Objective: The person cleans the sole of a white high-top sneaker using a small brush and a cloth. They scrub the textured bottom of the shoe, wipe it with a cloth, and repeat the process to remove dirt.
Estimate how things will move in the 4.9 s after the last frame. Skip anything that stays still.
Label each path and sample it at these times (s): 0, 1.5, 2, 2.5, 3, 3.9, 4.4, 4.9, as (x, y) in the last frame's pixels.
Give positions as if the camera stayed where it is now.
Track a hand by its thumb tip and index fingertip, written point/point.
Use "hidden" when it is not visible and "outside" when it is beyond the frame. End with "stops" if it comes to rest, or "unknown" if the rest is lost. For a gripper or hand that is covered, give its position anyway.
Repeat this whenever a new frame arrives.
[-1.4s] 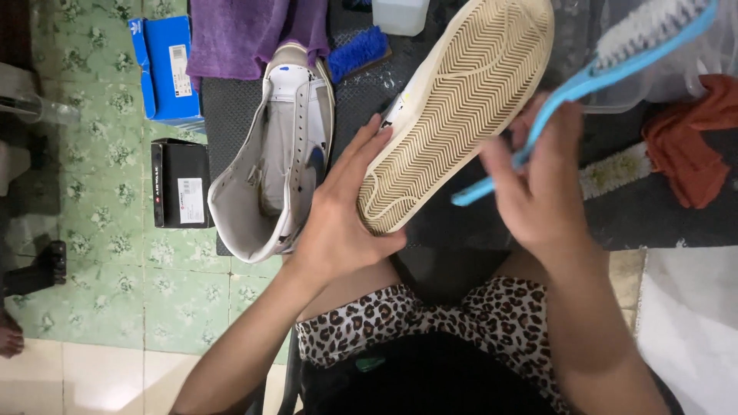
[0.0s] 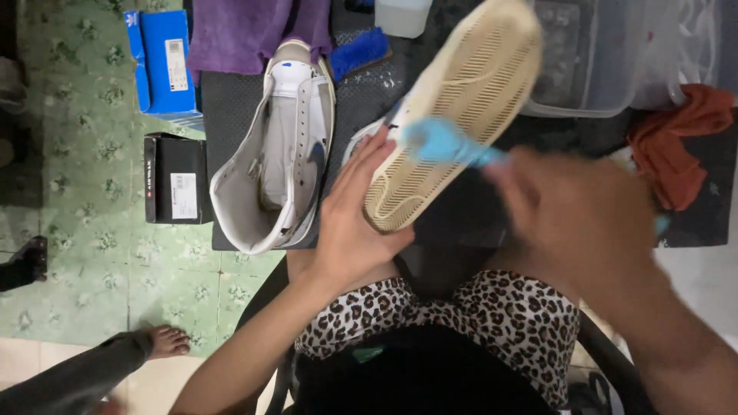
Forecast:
white high-top sneaker with cream sole: (459, 110) (430, 99) (438, 98) (434, 96) (446, 99) (433, 113) (420, 112) (416, 99)
light blue long-handled brush: (507, 164) (447, 207) (472, 197) (455, 160) (445, 168) (572, 141) (467, 131) (462, 147)
black block scrub brush: (620, 158) (620, 158) (620, 158) (620, 158) (620, 158) (620, 158) (620, 158) (589, 173)
left hand: (408, 229)/(390, 147) (401, 211)/(371, 135) (401, 209)/(370, 134) (394, 195)/(371, 119) (393, 201)/(368, 130) (403, 207)/(364, 142) (398, 197)/(358, 135) (401, 200)/(355, 132)
right hand: (487, 175)/(521, 195) (452, 219)/(441, 194) (471, 212)/(472, 201) (430, 175)/(451, 191) (423, 181)/(437, 197) (613, 157)/(610, 202) (487, 153)/(474, 139) (593, 196)/(566, 160)

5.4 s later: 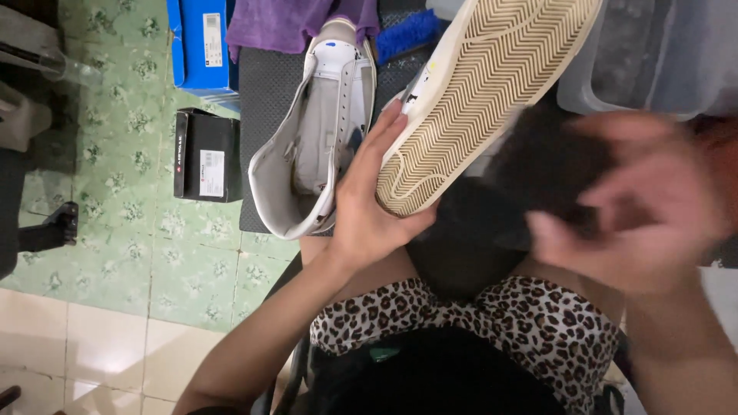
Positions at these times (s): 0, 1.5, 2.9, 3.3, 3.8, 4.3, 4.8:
white high-top sneaker with cream sole: (484, 90) (456, 89) (489, 84) (487, 78) (479, 94) (490, 86) (472, 96)
black block scrub brush: (551, 161) outside (414, 151) (448, 154) (665, 33) (460, 161) (541, 75)
left hand: (436, 201)/(403, 119) (433, 196)/(387, 131) (437, 206)/(399, 146) (437, 201)/(404, 144) (440, 204)/(396, 145) (429, 205)/(400, 147) (440, 200)/(400, 139)
right hand: (540, 215)/(579, 179) (537, 81)/outside (375, 206)/(423, 109) (409, 184)/(463, 84) (510, 95)/outside (379, 216)/(428, 112) (400, 145)/(454, 52)

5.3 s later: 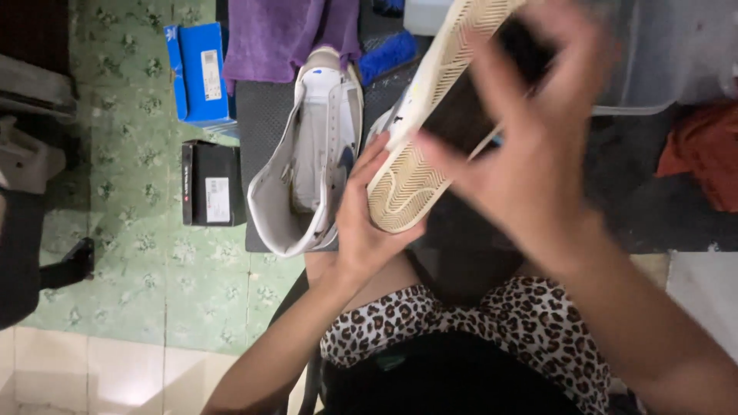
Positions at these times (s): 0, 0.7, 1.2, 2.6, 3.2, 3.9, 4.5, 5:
white high-top sneaker with cream sole: (436, 110) (450, 101) (454, 107) (474, 104) (476, 155) (467, 168) (503, 139) (478, 65)
black block scrub brush: (487, 86) (554, 42) (655, 95) (606, 72) (587, 47) (596, 53) (679, 76) (539, 85)
left hand: (431, 213)/(387, 158) (428, 205)/(381, 153) (426, 207)/(379, 156) (434, 224)/(402, 143) (433, 219)/(420, 155) (430, 226)/(415, 175) (479, 217)/(458, 111) (483, 176)/(447, 31)
right hand: (397, 132)/(453, 45) (489, 64)/outside outside/(652, 53) (607, 95)/(616, 26) (489, 96)/(550, 10) (503, 96)/(571, 26) (590, 118)/(706, 9) (492, 101)/outside

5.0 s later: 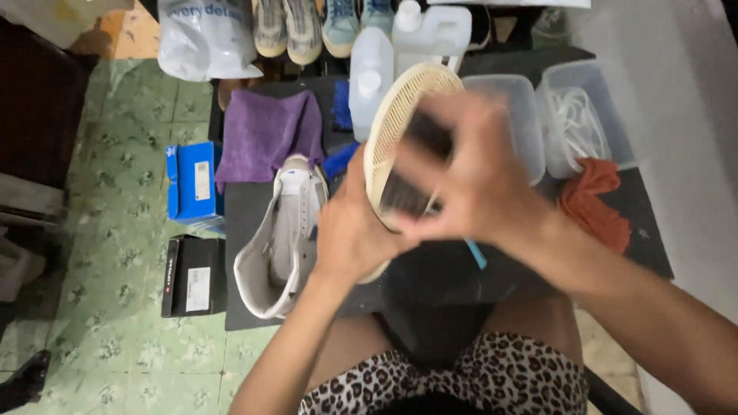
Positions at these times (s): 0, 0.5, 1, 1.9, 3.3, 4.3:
white high-top sneaker with cream sole: (394, 156) (413, 157) (387, 179) (391, 181) (399, 170) (411, 205)
black block scrub brush: (417, 164) (480, 33) (431, 121) (599, 128) (488, 196) (448, 211)
left hand: (412, 231)/(370, 137) (403, 243)/(362, 151) (401, 248)/(347, 146) (401, 269)/(331, 173) (415, 257)/(352, 192) (398, 285)/(363, 231)
right hand: (392, 175)/(406, 99) (441, 80)/(468, 11) (388, 182)/(380, 110) (535, 197)/(594, 82) (529, 210)/(478, 142) (407, 250)/(431, 188)

